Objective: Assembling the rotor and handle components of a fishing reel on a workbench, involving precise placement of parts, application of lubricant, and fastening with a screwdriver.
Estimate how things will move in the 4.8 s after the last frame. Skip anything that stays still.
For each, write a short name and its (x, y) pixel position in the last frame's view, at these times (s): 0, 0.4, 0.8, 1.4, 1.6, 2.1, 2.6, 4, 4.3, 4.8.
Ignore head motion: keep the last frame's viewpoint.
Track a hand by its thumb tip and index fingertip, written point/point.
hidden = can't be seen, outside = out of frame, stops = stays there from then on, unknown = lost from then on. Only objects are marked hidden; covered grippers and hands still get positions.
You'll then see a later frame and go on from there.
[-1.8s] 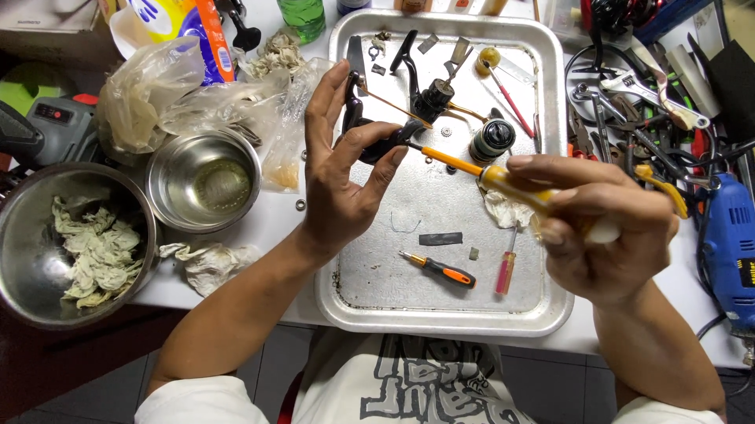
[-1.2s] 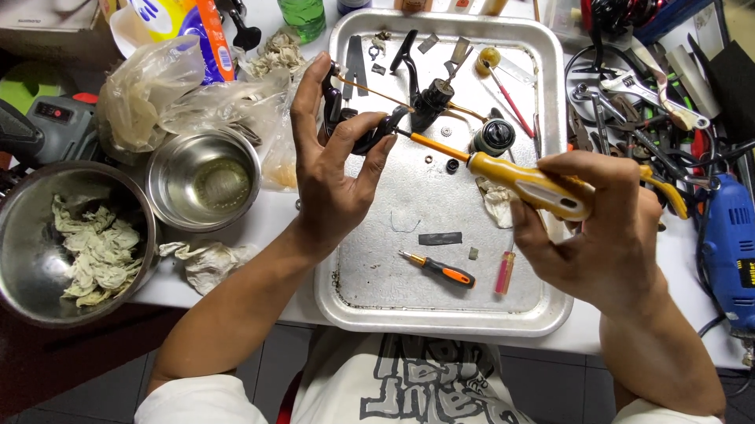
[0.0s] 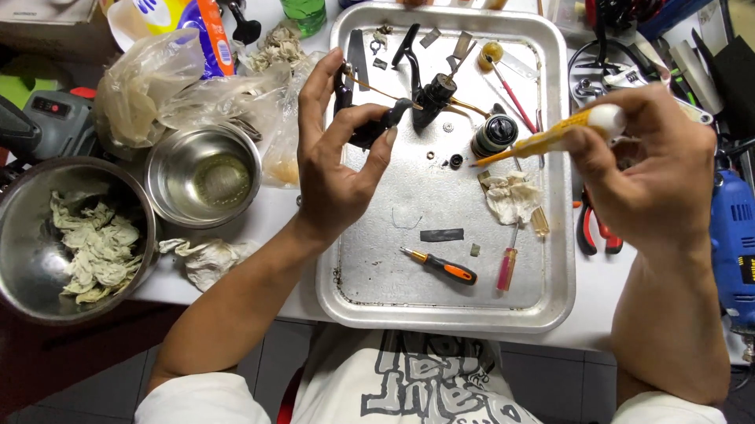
yellow and white screwdriver: (545, 141) (495, 145) (495, 136) (537, 149) (535, 179) (468, 231) (484, 219) (506, 170) (501, 167) (495, 166)
black reel rotor with gold bail wire: (368, 118) (382, 122) (383, 124) (403, 126) (403, 124) (400, 118) (404, 121) (408, 122) (406, 122) (403, 119)
tiny dark screw: (445, 163) (445, 163) (447, 161) (424, 175) (421, 161) (402, 174) (394, 199) (397, 182) (396, 176) (396, 176)
right hand: (569, 135)/(591, 121) (503, 132)/(511, 124) (512, 124)/(515, 110) (606, 132)/(599, 107) (596, 197)/(603, 161) (495, 285)/(492, 240) (525, 250)/(523, 205) (574, 166)/(568, 143) (564, 164)/(557, 138) (538, 152)/(541, 136)

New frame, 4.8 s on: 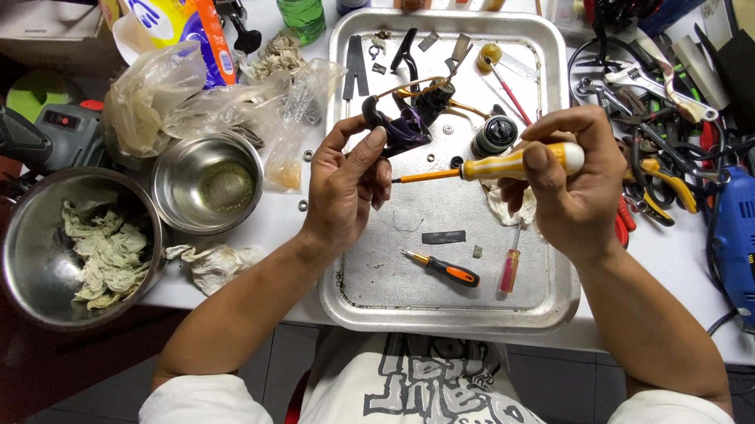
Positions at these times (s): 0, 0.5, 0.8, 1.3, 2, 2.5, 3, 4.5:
yellow and white screwdriver: (491, 168) (489, 157) (489, 158) (490, 157) (478, 182) (481, 191) (481, 191) (491, 201)
black reel rotor with gold bail wire: (400, 124) (389, 116) (384, 113) (383, 111) (386, 117) (385, 117) (386, 118) (382, 113)
left hand: (380, 137)/(379, 123) (370, 132)/(369, 118) (363, 128)/(360, 114) (363, 129)/(358, 113) (373, 130)/(373, 118) (374, 129)/(374, 121) (376, 129)/(375, 117) (374, 127)/(369, 114)
right hand: (532, 154)/(537, 137) (537, 136)/(531, 135) (537, 132)/(535, 135) (546, 134)/(540, 134) (515, 189)/(523, 165) (511, 205)/(525, 177) (501, 205)/(519, 183) (499, 218)/(524, 204)

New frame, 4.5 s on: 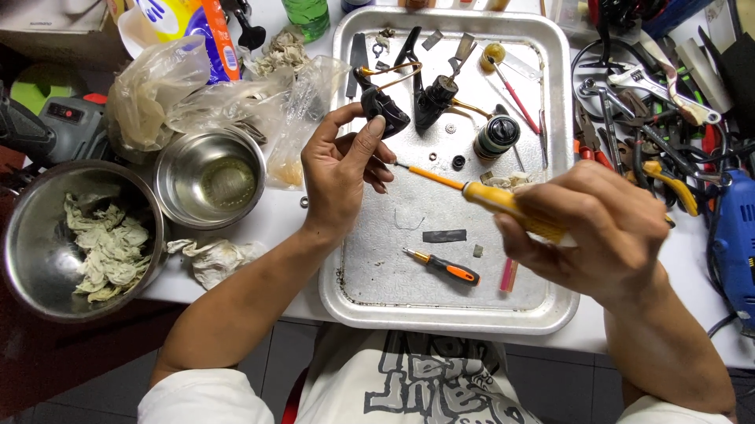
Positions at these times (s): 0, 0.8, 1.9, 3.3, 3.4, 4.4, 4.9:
yellow and white screwdriver: (493, 199) (498, 185) (496, 192) (521, 144) (521, 144) (519, 144) (531, 154)
black reel rotor with gold bail wire: (385, 111) (386, 133) (385, 140) (402, 192) (395, 194) (403, 206) (406, 216)
tiny dark screw: (396, 164) (401, 138) (404, 152) (413, 156) (412, 155) (413, 156) (416, 169)
left hand: (377, 125)/(373, 112) (400, 149)/(391, 138) (399, 155)/(394, 140) (396, 172)/(408, 169) (391, 163)/(406, 167) (408, 169)/(413, 162) (407, 175)/(424, 178)
right hand: (500, 217)/(526, 203) (508, 208)/(540, 185) (501, 207)/(531, 184) (561, 124)/(560, 130) (559, 124)/(559, 131) (554, 124)/(555, 132) (572, 140)/(574, 129)

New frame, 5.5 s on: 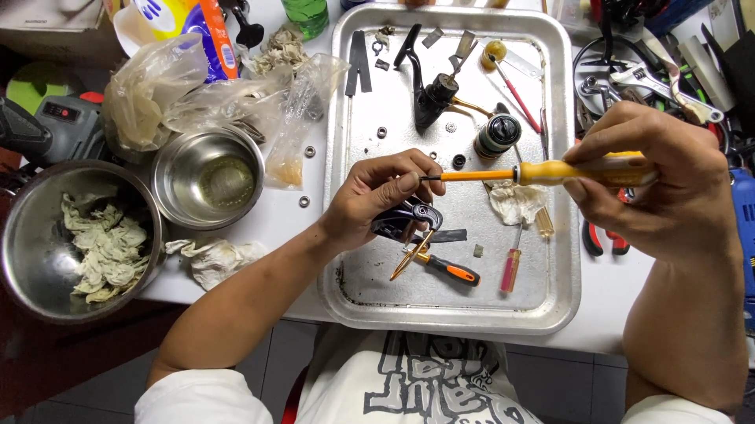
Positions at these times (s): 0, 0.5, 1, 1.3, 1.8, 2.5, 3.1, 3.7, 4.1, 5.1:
yellow and white screwdriver: (543, 173) (546, 190) (541, 203) (510, 220) (502, 236) (519, 245) hidden hidden hidden (514, 263)
black reel rotor with gold bail wire: (406, 221) (406, 226) (411, 231) (412, 237) (412, 244) (413, 243) (413, 223) (413, 220) (410, 220) (408, 214)
tiny dark screw: (422, 178) (427, 185) (435, 194) (440, 204) hidden hidden hidden hidden hidden hidden
left hand: (413, 180)/(422, 194) (417, 185)/(426, 200) (426, 193)/(438, 203) (433, 203)/(436, 218) (432, 212)/(441, 230) (430, 224)/(448, 214) (424, 222)/(441, 193) (426, 216)/(432, 195) (426, 215)/(434, 200) (429, 224)/(429, 221)
right hand: (565, 182)/(575, 152) (566, 202)/(562, 178) (556, 223)/(539, 191) (524, 239)/(476, 203) (497, 257)/(449, 203) (513, 270)/(463, 219) (509, 282)/(456, 220) (505, 272)/(453, 217) (500, 276)/(449, 221) (483, 243)/(441, 217)

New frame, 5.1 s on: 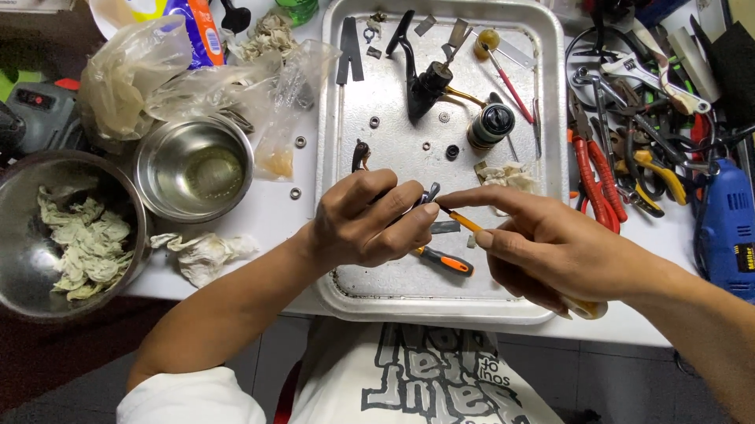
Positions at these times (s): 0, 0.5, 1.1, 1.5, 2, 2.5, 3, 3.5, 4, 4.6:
yellow and white screwdriver: (510, 254) (490, 240) (496, 247) (486, 239) (473, 230) (467, 229) (531, 261) (495, 185) (477, 188) (526, 147)
black reel rotor with gold bail wire: (403, 205) (406, 209) (405, 213) (407, 213) (407, 215) (405, 215) (405, 212) (389, 165) (379, 160) (404, 161)
left hand: (425, 215)/(425, 212) (425, 220)/(425, 221) (423, 212)/(430, 210) (428, 203)/(433, 213) (433, 208)/(437, 215) (434, 206)/(437, 213) (427, 206)/(438, 210) (417, 164)/(403, 143) (373, 118)/(383, 125) (421, 168)/(420, 147)
right hand: (479, 234)/(436, 209) (488, 247)/(436, 212) (487, 256)/(444, 209) (472, 253)/(479, 239) (475, 244)/(473, 242) (460, 243)/(483, 247) (467, 219)/(464, 255) (512, 162)/(501, 155) (460, 203)/(458, 174) (520, 166)/(523, 128)

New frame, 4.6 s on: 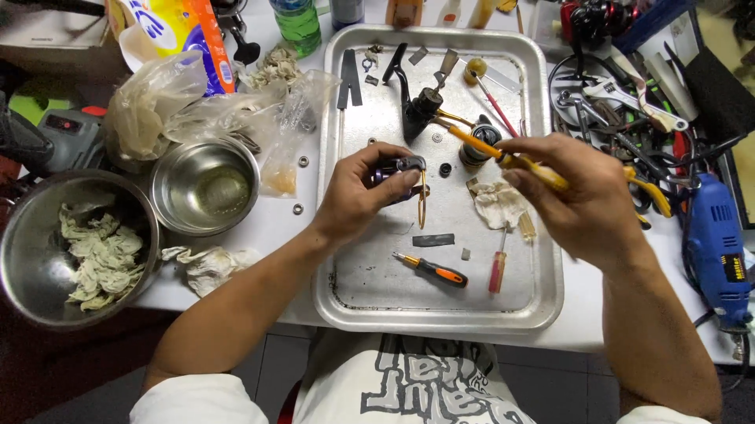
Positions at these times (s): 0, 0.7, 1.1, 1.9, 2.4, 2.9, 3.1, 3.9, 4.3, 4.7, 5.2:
yellow and white screwdriver: (510, 161) (586, 172) (549, 186) (544, 188) (533, 201) (529, 202) (526, 196) (519, 198) (522, 204) (523, 205) (518, 189)
black reel rotor with gold bail wire: (399, 175) (412, 220) (409, 226) (411, 232) (410, 232) (412, 234) (411, 232) (409, 226) (407, 223) stops
left hand: (414, 181)/(414, 163) (434, 222)/(433, 207) (431, 230)/(437, 211) (432, 235)/(441, 221) (433, 236)/(434, 223) (433, 234)/(434, 225) (432, 232)/(435, 223) (429, 226)/(432, 217) (426, 223)/(430, 213) (427, 224)/(431, 213) (427, 219)/(427, 209)
right hand: (505, 179)/(506, 144) (622, 178)/(635, 125) (571, 189)/(597, 150) (557, 188)/(583, 152) (559, 201)/(564, 170) (567, 209)/(607, 203) (574, 182)/(559, 149) (545, 189)/(572, 175) (545, 210)/(593, 191) (543, 204)/(614, 209) (555, 183)/(567, 160)

